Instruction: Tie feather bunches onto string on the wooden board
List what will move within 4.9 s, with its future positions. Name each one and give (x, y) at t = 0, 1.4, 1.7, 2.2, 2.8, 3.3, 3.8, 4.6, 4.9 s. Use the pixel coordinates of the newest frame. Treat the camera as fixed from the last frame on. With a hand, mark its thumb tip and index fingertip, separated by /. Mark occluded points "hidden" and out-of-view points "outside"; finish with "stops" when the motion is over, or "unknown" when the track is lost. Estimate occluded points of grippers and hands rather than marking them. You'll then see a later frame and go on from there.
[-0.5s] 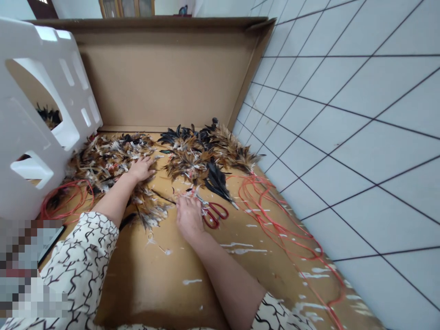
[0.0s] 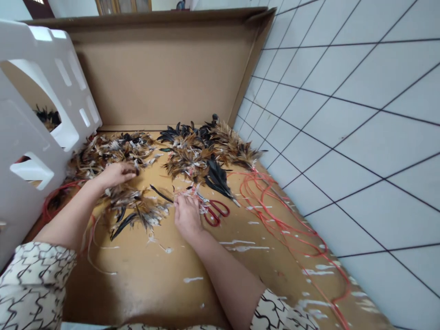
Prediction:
small brown feather bunch: hidden hidden hidden hidden (150, 208) (154, 199) (157, 203) (160, 206) (159, 207)
long black feather: (162, 193) (163, 191) (164, 192) (168, 189) (145, 196) stops
clump of mixed brown feathers: (122, 191) hidden (110, 194) stops
right hand: (177, 204)/(172, 203) (178, 202)/(171, 195) (179, 203)/(171, 195) (186, 201)/(178, 191) (160, 212)/(161, 212) (158, 211)/(162, 214) (154, 212)/(160, 215) (151, 217)/(156, 218) (151, 217)/(156, 213)

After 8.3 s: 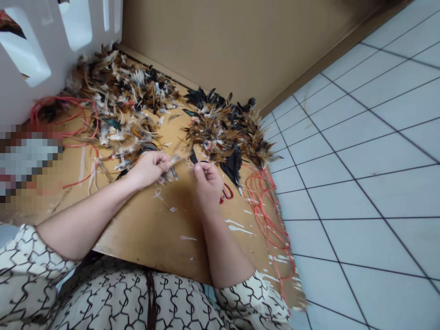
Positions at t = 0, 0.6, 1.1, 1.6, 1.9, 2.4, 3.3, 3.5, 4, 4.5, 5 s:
small brown feather bunch: (177, 158) (173, 151) (177, 154) (180, 155) (182, 158) (178, 152) (172, 143) (172, 146) (182, 160) stops
left hand: (172, 165)/(169, 171) (170, 160)/(166, 165) (175, 163)/(172, 167) (181, 170)/(173, 168) (181, 173)/(173, 172) (176, 166)/(170, 166) (172, 156)/(168, 158) (172, 156)/(167, 158) (175, 165)/(173, 167) (179, 168)/(173, 170) (178, 169)/(173, 169)
right hand: (194, 165)/(194, 168) (186, 166)/(187, 167) (175, 160)/(179, 166) (174, 163)/(177, 167) (175, 163)/(177, 168) (182, 161)/(183, 164) (173, 170)/(176, 176) (173, 170)/(178, 173) (173, 167)/(178, 168) (172, 167)/(176, 175) (174, 166)/(177, 173)

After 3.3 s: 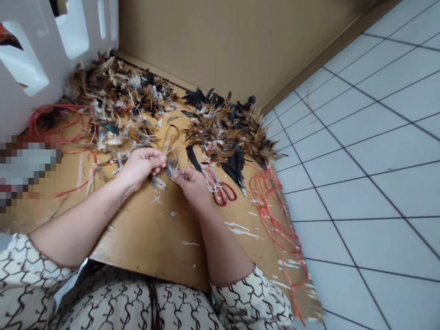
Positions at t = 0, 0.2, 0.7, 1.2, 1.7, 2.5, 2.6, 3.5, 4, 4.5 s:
small brown feather bunch: (168, 145) (169, 148) (180, 162) (180, 161) (180, 162) (187, 166) (188, 165) (172, 147) (167, 143) (180, 159)
left hand: (169, 159)/(165, 161) (170, 158)/(165, 161) (173, 167)/(171, 169) (177, 171)/(170, 172) (177, 171)/(171, 172) (180, 175)/(173, 175) (180, 176)/(174, 175) (170, 158)/(165, 161) (168, 153)/(163, 159) (174, 165)/(171, 170)
right hand: (171, 173)/(175, 178) (171, 172)/(176, 175) (171, 169)/(176, 170) (169, 169)/(175, 178) (172, 169)/(175, 176) (172, 169)/(175, 173) (172, 169)/(176, 174) (167, 184)/(167, 187) (171, 172)/(176, 177) (170, 169)/(175, 171)

